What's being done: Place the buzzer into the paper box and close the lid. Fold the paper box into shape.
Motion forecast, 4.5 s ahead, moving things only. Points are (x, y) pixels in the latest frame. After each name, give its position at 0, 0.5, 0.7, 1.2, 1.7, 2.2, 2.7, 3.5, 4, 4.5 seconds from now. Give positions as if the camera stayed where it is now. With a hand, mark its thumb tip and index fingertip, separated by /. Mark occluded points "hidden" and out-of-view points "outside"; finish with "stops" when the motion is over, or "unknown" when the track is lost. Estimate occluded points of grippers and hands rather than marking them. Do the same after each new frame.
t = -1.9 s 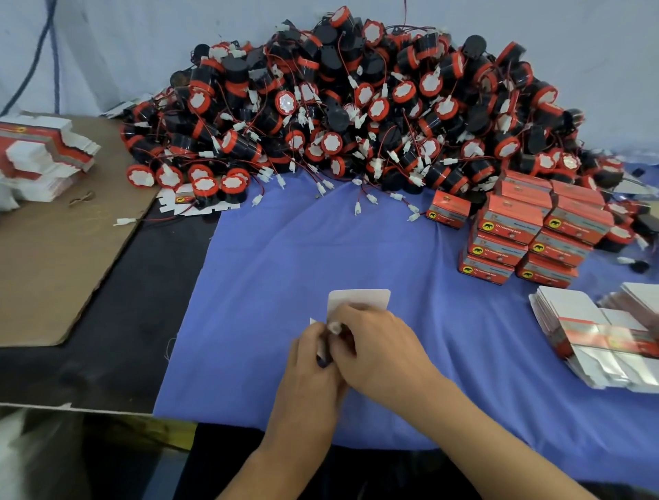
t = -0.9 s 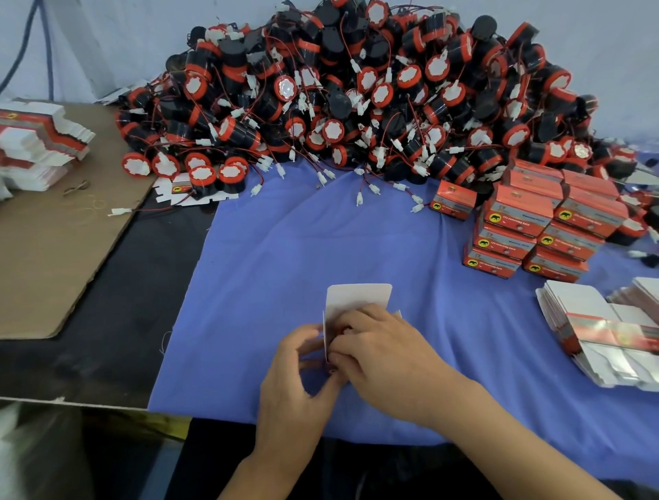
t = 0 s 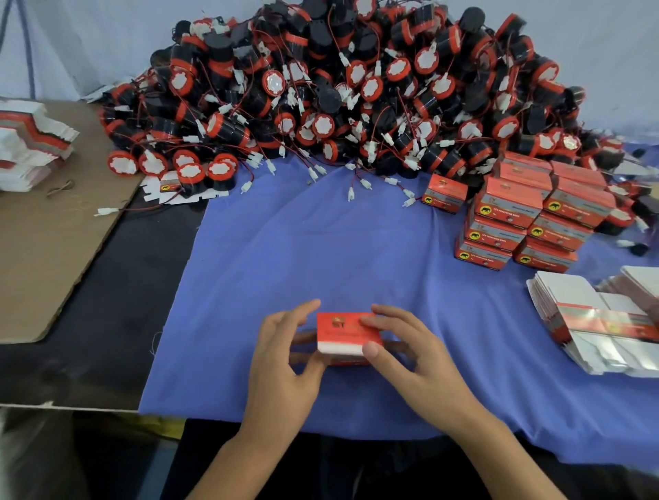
red paper box: (348, 338) (349, 342) (348, 343) (347, 338) (357, 316) (431, 196) (449, 200) (449, 208) stops
red paper box: (592, 321) (592, 321) (592, 321) (592, 321) (592, 321) (592, 321) (592, 321) (604, 318) (629, 308) (471, 301)
left hand: (328, 349)/(328, 307) (344, 357)/(336, 327) (338, 346)/(342, 322) (318, 369)/(328, 331) (334, 328)/(323, 297) (407, 205)/(411, 190) (426, 206)/(430, 195) (592, 344)/(567, 311) (592, 333)/(582, 317) (443, 296)/(465, 283)
right hand: (365, 344)/(360, 320) (365, 351)/(355, 316) (366, 338)/(354, 314) (367, 368)/(363, 324) (371, 356)/(384, 310) (415, 214)/(455, 195) (428, 218)/(459, 207) (600, 353)/(607, 347) (610, 337)/(628, 336) (463, 317)/(471, 289)

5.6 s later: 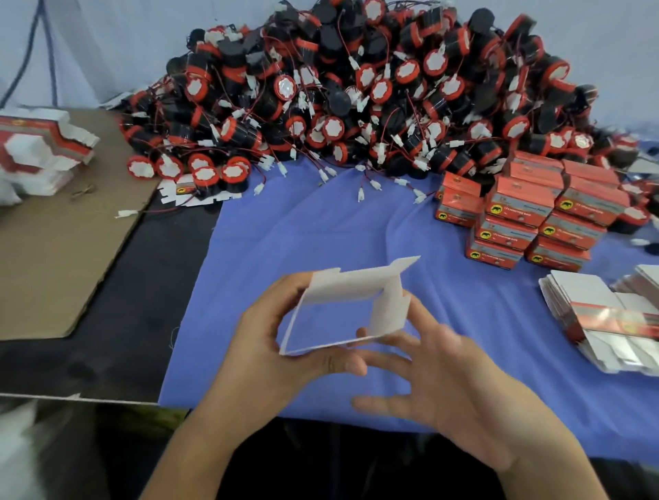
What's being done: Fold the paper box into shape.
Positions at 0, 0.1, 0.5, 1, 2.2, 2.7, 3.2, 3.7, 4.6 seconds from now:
red paper box: (345, 309) (354, 324) (366, 357) (365, 356) (354, 334) (350, 335) (345, 335) (367, 335) (373, 340)
left hand: (371, 368)/(347, 285) (369, 382)/(351, 294) (373, 391)/(366, 311) (357, 330)/(373, 316) (347, 337)/(378, 321) (348, 347)/(384, 317) (338, 331)/(361, 298) (357, 341)/(381, 306) (369, 363)/(396, 343)
right hand: (428, 332)/(371, 286) (469, 307)/(365, 299) (391, 347)/(365, 318) (380, 335)/(360, 313) (370, 325)/(382, 321) (378, 333)/(377, 317) (373, 351)/(365, 348) (371, 355)/(393, 309) (373, 369)/(401, 319)

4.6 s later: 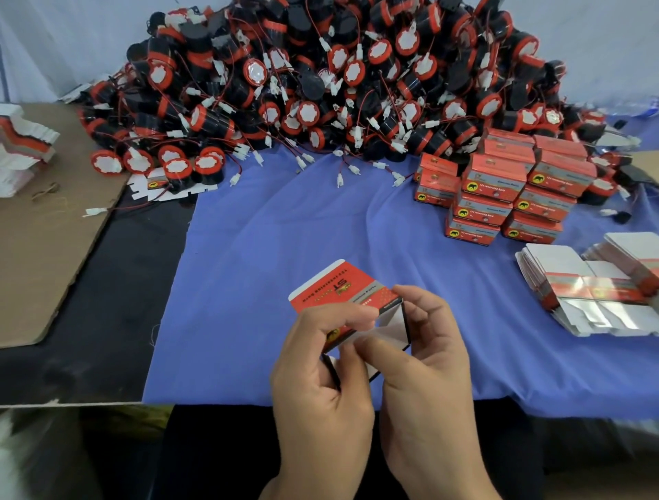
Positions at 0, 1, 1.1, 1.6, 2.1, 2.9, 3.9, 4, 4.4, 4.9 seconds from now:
red paper box: (355, 322) (376, 330) (374, 330) (385, 337) (377, 340) (378, 344) (377, 343) (377, 341) (385, 342) (389, 341)
left hand: (350, 343)/(374, 319) (349, 325)/(353, 296) (348, 327)/(357, 298) (355, 340)/(370, 303) (346, 337)/(360, 313) (352, 340)/(350, 305) (348, 338)/(356, 307) (354, 343)/(365, 310) (358, 347)/(365, 313) (380, 364)/(365, 313)
right hand: (355, 349)/(380, 297) (359, 340)/(393, 279) (350, 343)/(396, 281) (362, 351)/(380, 278) (357, 352)/(381, 286) (373, 358)/(376, 288) (372, 354)/(369, 294) (374, 356)/(373, 296) (381, 354)/(389, 286) (381, 345)/(391, 286)

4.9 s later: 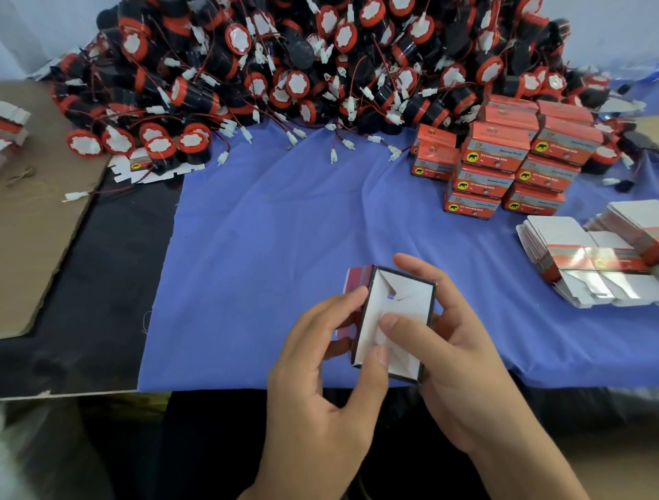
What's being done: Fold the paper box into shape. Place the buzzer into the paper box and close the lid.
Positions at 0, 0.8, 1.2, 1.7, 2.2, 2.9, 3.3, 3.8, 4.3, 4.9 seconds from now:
red paper box: (389, 321) (396, 329) (385, 334) (359, 306) (343, 294) (348, 304) stops
red and black wired buzzer: (312, 111) (312, 111) (312, 111) (312, 111) (312, 111) (312, 111) (312, 111) (316, 100) (308, 107) (340, 251)
left hand: (380, 344)/(363, 292) (368, 345)/(369, 305) (353, 328)/(358, 302) (377, 334)/(346, 293) (328, 324)/(319, 280) (273, 232)/(280, 213) (316, 141)/(309, 128) (318, 102)/(295, 91) (324, 130)/(299, 90) (355, 285)/(334, 233)
right hand: (380, 325)/(390, 263) (383, 342)/(395, 260) (384, 362)/(392, 260) (355, 364)/(372, 253) (366, 329)/(363, 298) (399, 215)/(382, 208) (324, 137)/(329, 117) (327, 107)/(323, 108) (384, 101)/(385, 87) (434, 209)/(418, 214)

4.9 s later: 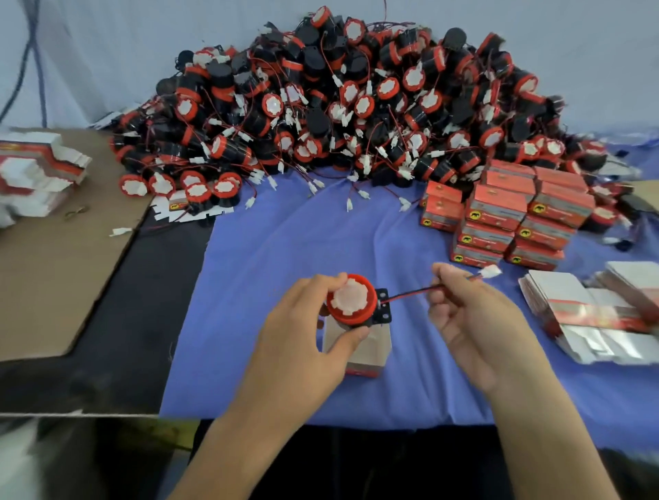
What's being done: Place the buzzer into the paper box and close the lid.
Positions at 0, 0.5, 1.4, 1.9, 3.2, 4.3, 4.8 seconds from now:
red paper box: (358, 345) (361, 337) (356, 326) (357, 330) (360, 341) (356, 348) (353, 341)
red and black wired buzzer: (354, 300) (359, 334) hidden hidden (357, 342) hidden hidden
left hand: (367, 332)/(351, 285) (353, 361)/(353, 328) (350, 361)/(348, 351) (346, 370)/(340, 334) (345, 366)/(348, 339) (341, 339)/(352, 318) (338, 336)/(344, 319)
right hand: (439, 266)/(425, 270) (387, 296)/(391, 313) (322, 327)/(336, 343) (329, 331)/(336, 338) (384, 333)/(387, 311) (377, 352)/(364, 320) (371, 347)/(358, 321)

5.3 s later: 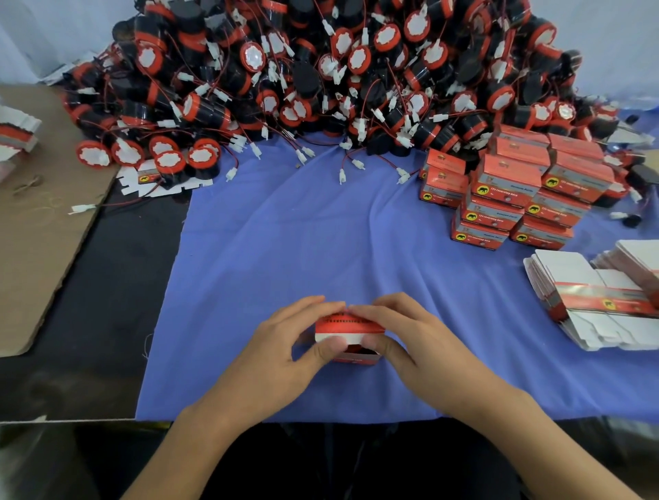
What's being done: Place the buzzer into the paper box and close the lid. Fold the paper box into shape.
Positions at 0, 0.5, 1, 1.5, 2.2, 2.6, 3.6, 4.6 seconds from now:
red paper box: (348, 337) (345, 334) (350, 333) (347, 337) (418, 204) (435, 202) stops
flat red and white paper box: (591, 298) (591, 298) (591, 298) (591, 298) (591, 298) (591, 298) (600, 295) (408, 292)
left hand: (345, 337)/(346, 299) (323, 338)/(334, 316) (323, 350)/(336, 319) (334, 351)/(339, 323) (395, 221)/(408, 202) (402, 213)/(391, 191) (582, 314)/(571, 316) (367, 327)/(370, 271)
right hand: (367, 331)/(349, 302) (372, 343)/(356, 319) (369, 351)/(358, 324) (370, 386)/(357, 331) (407, 226)/(433, 200) (420, 243)/(429, 216) (596, 314)/(609, 314) (412, 329)/(436, 264)

